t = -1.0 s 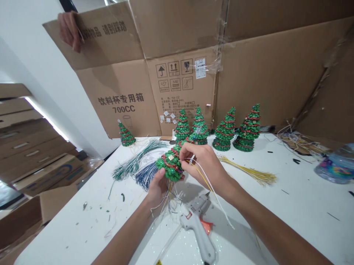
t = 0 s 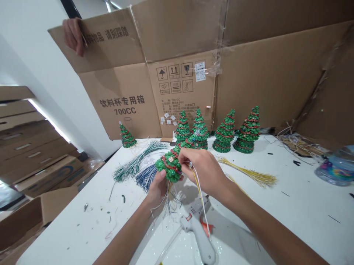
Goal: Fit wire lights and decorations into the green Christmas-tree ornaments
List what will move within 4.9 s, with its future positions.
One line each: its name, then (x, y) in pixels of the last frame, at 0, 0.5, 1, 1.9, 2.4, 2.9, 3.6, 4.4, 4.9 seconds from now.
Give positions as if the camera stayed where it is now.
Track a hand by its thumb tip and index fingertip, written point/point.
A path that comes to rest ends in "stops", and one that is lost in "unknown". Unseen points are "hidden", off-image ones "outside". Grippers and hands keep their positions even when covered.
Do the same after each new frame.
white and yellow wire light: (198, 184) (202, 181) (203, 182) (204, 180) (202, 182) (202, 180) (201, 184) (213, 174) (210, 175)

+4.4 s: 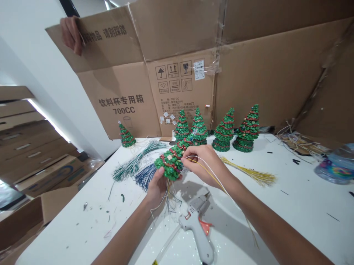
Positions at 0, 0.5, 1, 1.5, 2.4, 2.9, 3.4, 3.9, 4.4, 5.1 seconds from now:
white and yellow wire light: (212, 173) (209, 174) (205, 177) (217, 169) (215, 174) (212, 175) (211, 175) (210, 177) (211, 176) (207, 179)

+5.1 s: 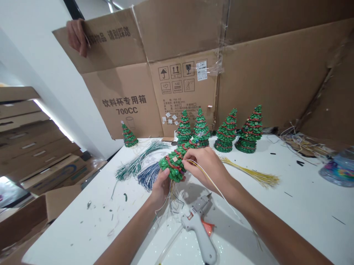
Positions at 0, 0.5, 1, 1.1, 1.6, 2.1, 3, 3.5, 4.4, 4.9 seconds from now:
white and yellow wire light: (210, 178) (206, 182) (205, 179) (206, 179) (206, 178) (203, 182) stops

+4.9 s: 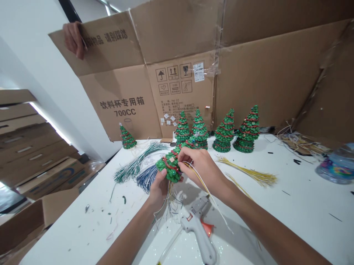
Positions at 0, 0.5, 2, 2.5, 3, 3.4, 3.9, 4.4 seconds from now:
white and yellow wire light: (202, 181) (202, 181) (197, 188) (200, 183) (200, 183) (201, 178) (203, 181) (208, 173)
right hand: (182, 164)/(179, 167) (184, 165)/(183, 168) (185, 167)/(185, 173) (184, 163)/(182, 166) (183, 168)/(178, 171) (185, 163)/(178, 166) (183, 165)/(179, 169) (183, 161)/(180, 166)

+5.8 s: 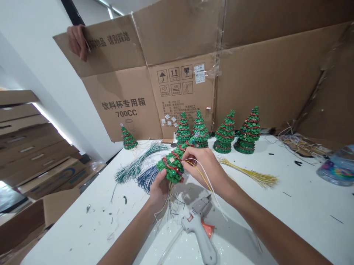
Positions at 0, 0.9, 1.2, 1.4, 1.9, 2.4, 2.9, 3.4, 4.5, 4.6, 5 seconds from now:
white and yellow wire light: (205, 176) (204, 176) (205, 177) (205, 177) (200, 178) (198, 180) (195, 182) (191, 186) stops
left hand: (169, 168)/(176, 169) (168, 168)/(175, 169) (168, 168)/(175, 167) (168, 168)/(175, 167) (168, 168)/(175, 165) (168, 168)/(174, 162) (168, 168)/(175, 162) (169, 168)/(174, 163) (168, 167)/(175, 165) stops

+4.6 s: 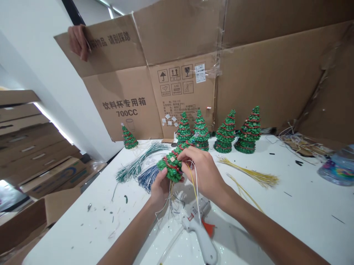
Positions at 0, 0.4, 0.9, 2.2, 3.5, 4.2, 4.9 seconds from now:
white and yellow wire light: (195, 183) (193, 184) (192, 187) (202, 176) (195, 184) (201, 178) (196, 180)

